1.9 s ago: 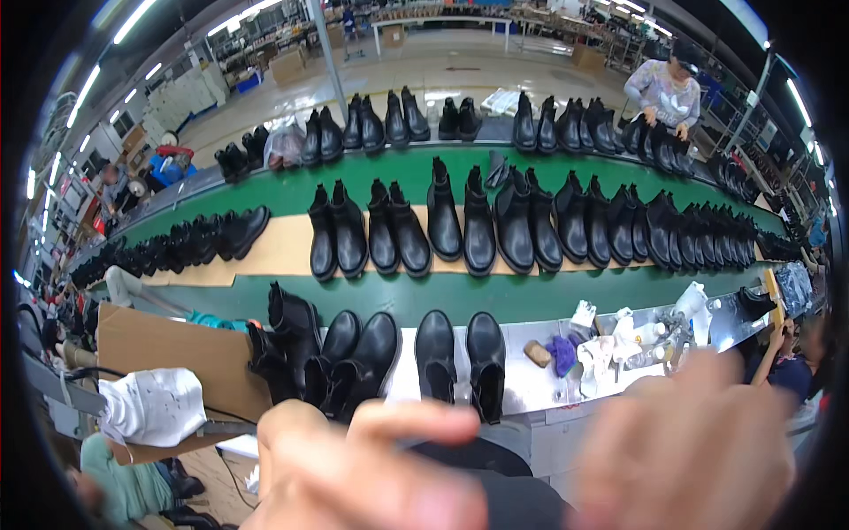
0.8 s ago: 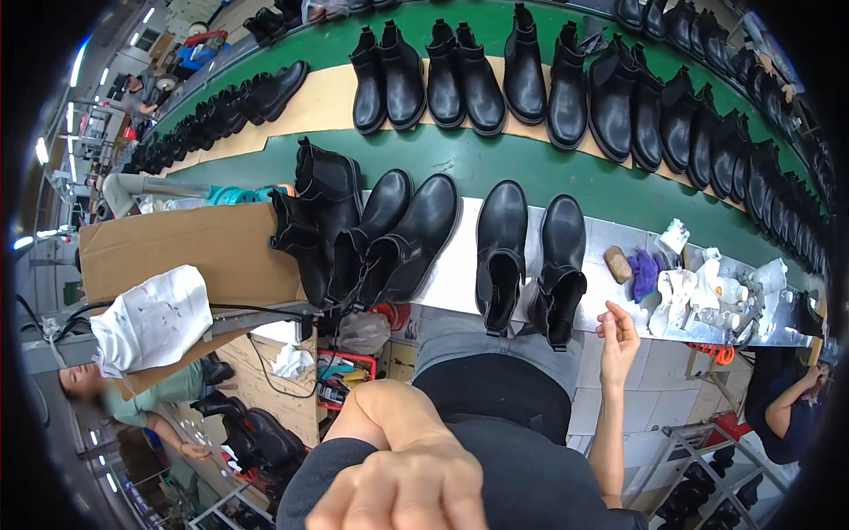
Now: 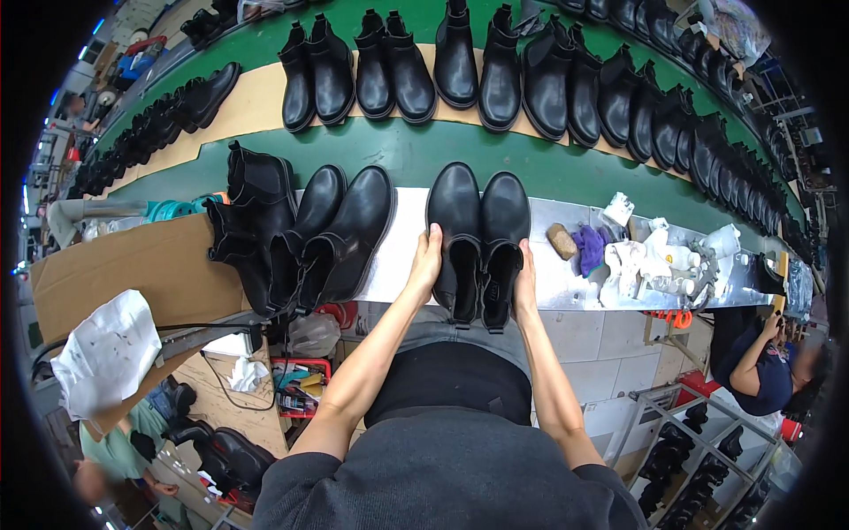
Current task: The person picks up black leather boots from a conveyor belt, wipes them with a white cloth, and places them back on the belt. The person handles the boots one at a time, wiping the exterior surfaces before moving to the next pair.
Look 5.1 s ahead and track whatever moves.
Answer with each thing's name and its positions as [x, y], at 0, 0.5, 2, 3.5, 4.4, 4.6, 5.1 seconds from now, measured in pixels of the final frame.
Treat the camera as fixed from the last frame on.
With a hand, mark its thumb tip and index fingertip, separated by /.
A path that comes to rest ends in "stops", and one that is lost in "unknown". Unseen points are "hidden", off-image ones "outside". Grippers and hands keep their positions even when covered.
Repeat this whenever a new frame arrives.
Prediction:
black leather ankle boot: [454, 238] [425, 250] [474, 177] [488, 232] stops
black leather ankle boot: [503, 245] [527, 260] [537, 186] [553, 180] [545, 179] [546, 179] [558, 176]
stained white cloth: [624, 268] [624, 268] [624, 268] [625, 272] [622, 237] [614, 237] [621, 263]
left hand: [431, 223]/[437, 230] [416, 240]/[448, 246] [440, 168]/[449, 184] [556, 248]/[525, 159] [557, 246]/[526, 156] [555, 246]/[526, 156] [568, 246]/[539, 157]
right hand: [527, 245]/[518, 239] [532, 265]/[519, 251] [561, 190]/[532, 189] [625, 238]/[625, 235] [616, 267]/[616, 259] [607, 266]/[607, 258] [611, 280]/[616, 280]

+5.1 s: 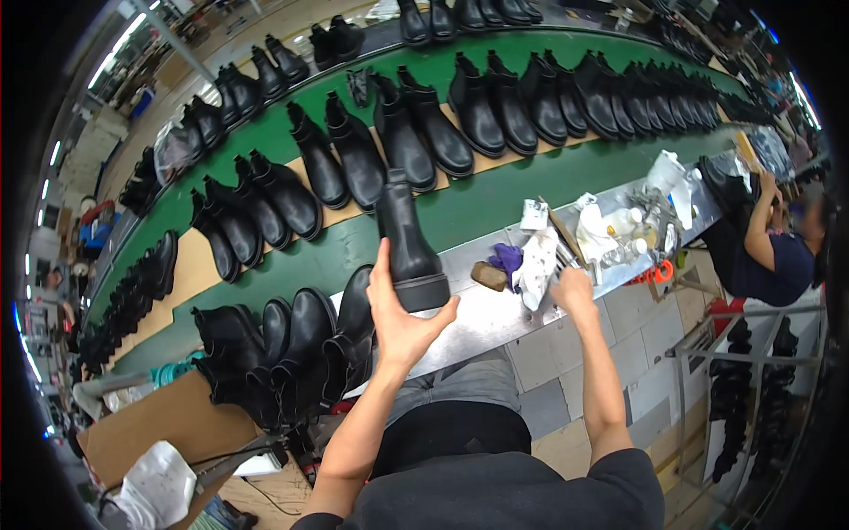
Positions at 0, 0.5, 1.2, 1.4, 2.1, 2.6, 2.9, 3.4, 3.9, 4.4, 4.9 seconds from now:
black leather ankle boot: [350, 331] [350, 331] [350, 331] [350, 331] [350, 331] [350, 331] [350, 331] [350, 331] [334, 331] [307, 386] [319, 392]
black leather ankle boot: [411, 246] [437, 239] [442, 239] [443, 239] [452, 239] [455, 241] [423, 278] [430, 285] [431, 285] [459, 319] [462, 321]
purple-handled tool: [562, 262] [522, 243] [524, 251] [525, 251] [522, 256] [543, 248] [544, 277] hidden hidden hidden hidden
left hand: [451, 302]/[385, 241] [471, 299]/[406, 237] unknown
right hand: [558, 284]/[564, 281] [465, 275]/[469, 255] [468, 275]/[471, 260] [472, 276]/[476, 262] [469, 278]/[471, 264] [491, 271]/[494, 262] [545, 294]/[552, 290] [432, 252]/[466, 229] [409, 276]/[432, 241] [428, 268]/[421, 273] [422, 275]/[430, 276]

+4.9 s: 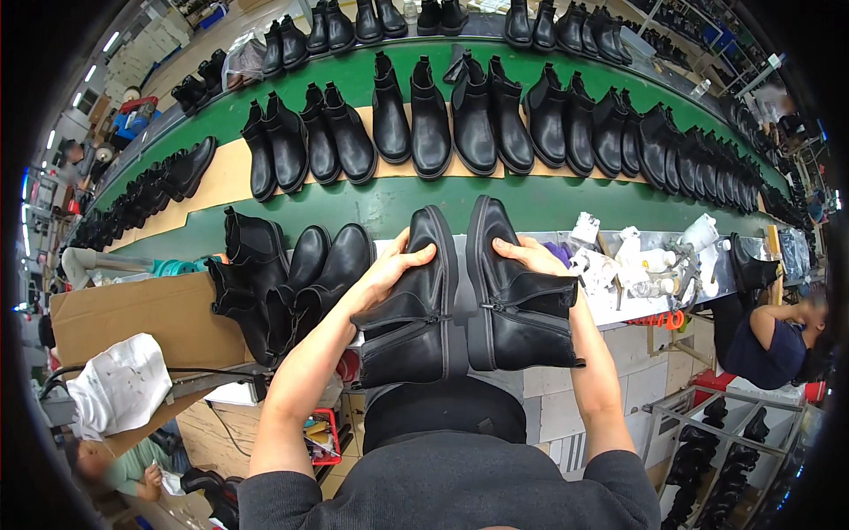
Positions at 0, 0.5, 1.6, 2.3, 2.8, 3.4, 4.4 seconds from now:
black leather ankle boot: [413, 305] [414, 303] [407, 253] [317, 235] [309, 224] [182, 118] [201, 160]
black leather ankle boot: [515, 297] [527, 297] [452, 269] [391, 234] [335, 205] [210, 129] [220, 155]
black leather ankle boot: [288, 144] [288, 144] [288, 144] [288, 144] [288, 144] [288, 144] [266, 92]
black leather ankle boot: [260, 152] [260, 152] [260, 152] [260, 152] [260, 152] [260, 152] [299, 116]
left hand: [437, 246]/[431, 230] [400, 220]/[428, 237] [419, 302]/[404, 300] [362, 270]/[377, 260] [310, 239]/[326, 229] [190, 129]/[180, 131] [266, 132]/[269, 119]
right hand: [495, 242]/[493, 249] [532, 250]/[503, 259] [455, 254]/[490, 236] [507, 254]/[499, 244] [495, 234]/[490, 224] [446, 295]/[458, 254] [443, 277]/[459, 247]

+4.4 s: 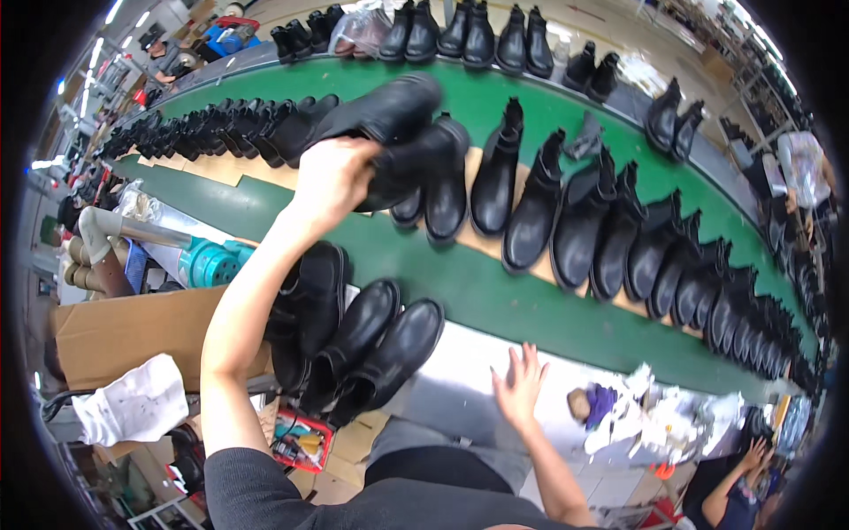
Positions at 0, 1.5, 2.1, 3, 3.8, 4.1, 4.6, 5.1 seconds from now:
black leather ankle boot: [378, 114] [456, 352] [454, 385] [505, 320] [487, 357] [478, 353] [480, 356] [485, 369]
black leather ankle boot: [411, 163] [496, 384] [540, 417] [553, 345] [536, 380] [520, 374] [521, 396] [530, 405]
left hand: [363, 171]/[372, 156] [451, 366]/[486, 383] [432, 390]/[463, 405] [479, 326]/[493, 346] [461, 363]/[483, 364] [460, 377]/[452, 358] [455, 371]/[464, 351] [469, 376]/[461, 361]
right hand: [492, 376]/[519, 350] [571, 422]/[547, 391] [560, 410]/[529, 404] [584, 374]/[567, 359] [557, 411]/[546, 380] [520, 421]/[531, 394] [535, 394]/[510, 391] [545, 423]/[552, 398]

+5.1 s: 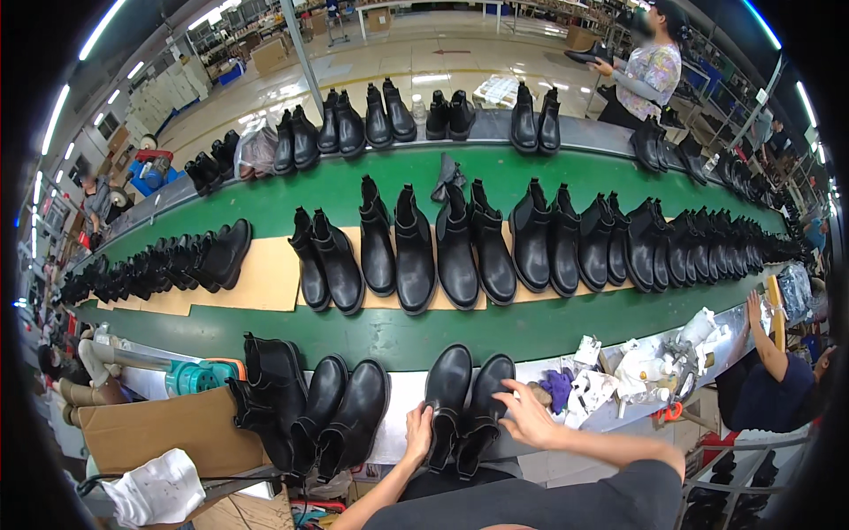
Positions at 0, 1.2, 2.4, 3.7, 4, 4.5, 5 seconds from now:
black leather ankle boot: [446, 401] [522, 188] [465, 126] stops
black leather ankle boot: [486, 411] [546, 194] [487, 126] stops
black leather ankle boot: [338, 264] [338, 264] [338, 264] [422, 383] [422, 400] [460, 408] [408, 382]
black leather ankle boot: [309, 261] [309, 261] [309, 261] [463, 398] [460, 412] [480, 375] [449, 405]
left hand: [429, 410]/[421, 401] [454, 382]/[443, 370] [464, 396]/[454, 377] [441, 434]/[439, 430] [389, 388]/[391, 381] [384, 385]/[429, 391] [421, 395]/[444, 393]
right hand: [505, 421]/[498, 397] [597, 214]/[592, 219] [506, 124]/[523, 101] [482, 408]/[483, 390] [491, 407]/[486, 405] [491, 408]/[475, 406] [507, 394]/[484, 393]

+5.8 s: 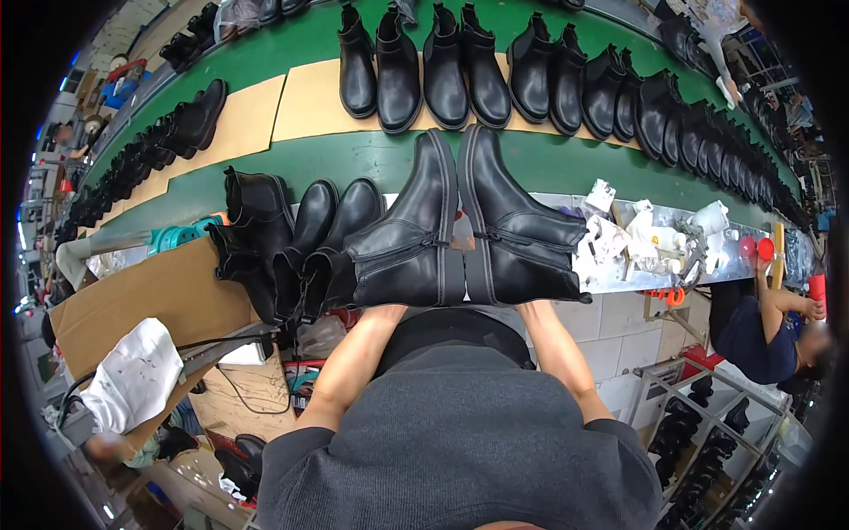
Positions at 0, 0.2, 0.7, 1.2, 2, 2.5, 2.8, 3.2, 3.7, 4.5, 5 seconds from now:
black leather ankle boot: [409, 232] [426, 216] [429, 167] [436, 156] [420, 236] [414, 253] [415, 233] [430, 217] stops
black leather ankle boot: [515, 232] [499, 214] [484, 168] [486, 156] [483, 236] [513, 262] [499, 247] [523, 200] [516, 174] [495, 193] [512, 175]
white cloth: [641, 236] [641, 236] [641, 236] [641, 236] [641, 236] [641, 236] [641, 236] [641, 236] [635, 246] [648, 232] [668, 234]
left hand: [435, 232]/[442, 207] [401, 204]/[411, 202] [396, 172]/[435, 177] [405, 167]/[434, 177] [431, 208]/[402, 179] [446, 208]/[444, 196] [434, 201]/[411, 169] [535, 262]/[516, 194] [543, 228]/[501, 174] [522, 246]/[488, 185] [528, 231]/[483, 149]
right hand: [506, 238]/[498, 221] [525, 205]/[516, 195] [521, 179]/[494, 178] [518, 176]/[499, 178] [468, 206]/[488, 189] [491, 213]/[487, 213] [506, 202]/[506, 208] [600, 204]/[607, 201] [640, 248]/[641, 245] [656, 229]/[664, 220] [677, 226]/[673, 220]

